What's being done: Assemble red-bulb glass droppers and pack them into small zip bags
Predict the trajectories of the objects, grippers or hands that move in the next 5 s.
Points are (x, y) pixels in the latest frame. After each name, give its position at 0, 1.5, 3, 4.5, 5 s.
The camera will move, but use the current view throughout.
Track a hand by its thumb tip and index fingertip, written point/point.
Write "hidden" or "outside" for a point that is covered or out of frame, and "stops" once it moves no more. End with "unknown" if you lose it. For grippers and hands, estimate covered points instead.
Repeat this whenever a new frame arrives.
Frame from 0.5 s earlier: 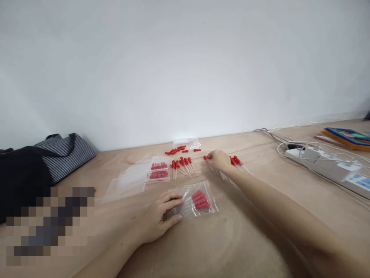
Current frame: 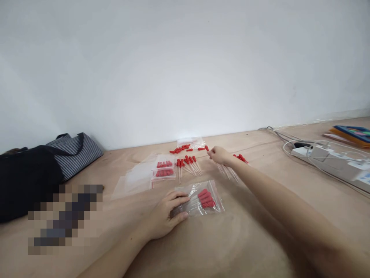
clear zip bag: (199, 199) (201, 199) (198, 199) (213, 211) (208, 205)
red-bulb glass dropper: (210, 153) (230, 177) (198, 192) (219, 203) (215, 201)
left hand: (186, 215)/(193, 201) (187, 213)/(193, 200) (187, 213)/(190, 192) (193, 202)/(202, 205) (200, 242)/(202, 221)
right hand: (207, 153)/(209, 157) (232, 172)/(235, 171) (203, 185)/(202, 178) (237, 206)/(224, 203) (228, 228)/(218, 219)

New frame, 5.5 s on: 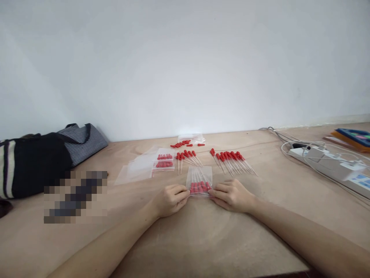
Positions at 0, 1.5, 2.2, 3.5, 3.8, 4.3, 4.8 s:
left hand: (187, 196)/(191, 197) (192, 196)/(197, 196) (192, 196)/(194, 197) (190, 194)/(195, 194) (192, 194)/(198, 193) stops
right hand: (212, 198)/(210, 196) (209, 194)/(211, 196) (209, 195)/(210, 197) (203, 195)/(202, 194) stops

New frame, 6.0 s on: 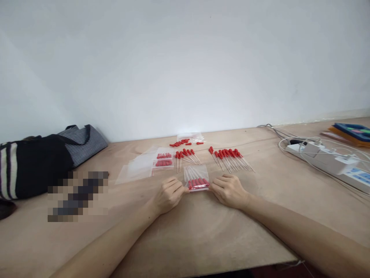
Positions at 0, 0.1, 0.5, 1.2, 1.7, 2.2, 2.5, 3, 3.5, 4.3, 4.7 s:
clear zip bag: (197, 178) (197, 179) (199, 187) (175, 169) (161, 153) stops
clear zip bag: (133, 175) (133, 175) (133, 175) (133, 175) (133, 175) (136, 172) (138, 185) (183, 184) (180, 183) (182, 185) (183, 184)
red-bulb glass dropper: (195, 156) (195, 156) (195, 156) (195, 156) (195, 156) (195, 156) (195, 156) (195, 156) (195, 156) (214, 177) (211, 179)
left hand: (187, 189)/(187, 194) (190, 195)/(187, 197) (190, 197)/(195, 187) (177, 172)/(172, 160) (164, 151)/(159, 144) (143, 186)/(142, 176) (143, 213)/(144, 194) (196, 201)/(196, 186) (196, 202)/(197, 182) (199, 201)/(198, 181) (199, 200)/(196, 177)
right hand: (210, 188)/(214, 191) (211, 190)/(214, 193) (218, 187)/(216, 190) (211, 197)/(210, 195) (212, 192)/(210, 194) (212, 194)/(210, 195) (211, 193)/(209, 195) (204, 162)/(201, 160) (194, 159)/(194, 157) (211, 172)/(212, 179) (206, 176)/(206, 184)

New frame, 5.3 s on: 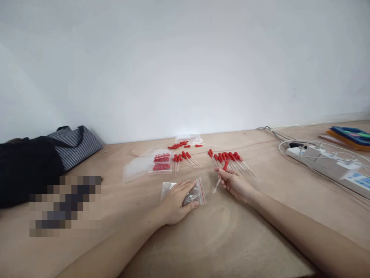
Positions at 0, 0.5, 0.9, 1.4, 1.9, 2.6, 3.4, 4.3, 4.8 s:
clear zip bag: (184, 194) (184, 193) (184, 193) (185, 194) (194, 191) stops
red-bulb glass dropper: (221, 176) (205, 187) (196, 193) (193, 198) (199, 194) (195, 197) stops
red-bulb glass dropper: (191, 159) (191, 159) (191, 159) (191, 159) (191, 159) (191, 159) (199, 156) (216, 179) (211, 181)
right hand: (217, 170)/(216, 170) (208, 182)/(208, 184) (202, 194)/(200, 185) (201, 200)/(200, 198) (207, 189)/(208, 190) (206, 178)/(209, 178) (202, 164)/(200, 160) (215, 178)/(220, 176) (215, 181)/(216, 180)

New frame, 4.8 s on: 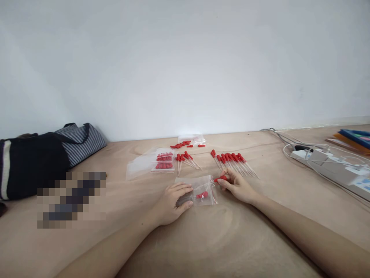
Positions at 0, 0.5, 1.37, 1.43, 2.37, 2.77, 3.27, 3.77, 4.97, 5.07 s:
red-bulb glass dropper: (214, 181) (199, 189) (193, 191) stops
red-bulb glass dropper: (193, 160) (193, 160) (193, 160) (193, 160) (214, 170) (226, 176) (222, 179) (219, 178) (193, 189) (193, 189)
right hand: (218, 181)/(219, 181) (208, 188)/(205, 189) (219, 172)/(213, 168) (219, 168)/(213, 163) unknown

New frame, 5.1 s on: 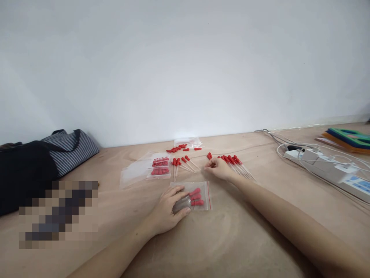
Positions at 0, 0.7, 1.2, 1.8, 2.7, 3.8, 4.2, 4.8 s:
red-bulb glass dropper: (191, 162) (206, 158) (223, 180) (198, 193) (191, 194) stops
red-bulb glass dropper: (187, 164) (187, 164) (187, 164) (187, 164) (187, 164) (217, 163) (218, 175) (201, 186)
left hand: (188, 209)/(190, 193) (187, 211)/(191, 197) (187, 210)/(191, 198) (187, 209)/(187, 187) (186, 210)/(188, 190) stops
right hand: (205, 170)/(206, 169) (205, 161)/(208, 149) (222, 175)/(226, 171) (206, 192)/(208, 188) (202, 187)/(203, 188) (217, 162)/(217, 152) (218, 172)/(224, 168) (205, 182)/(210, 180)

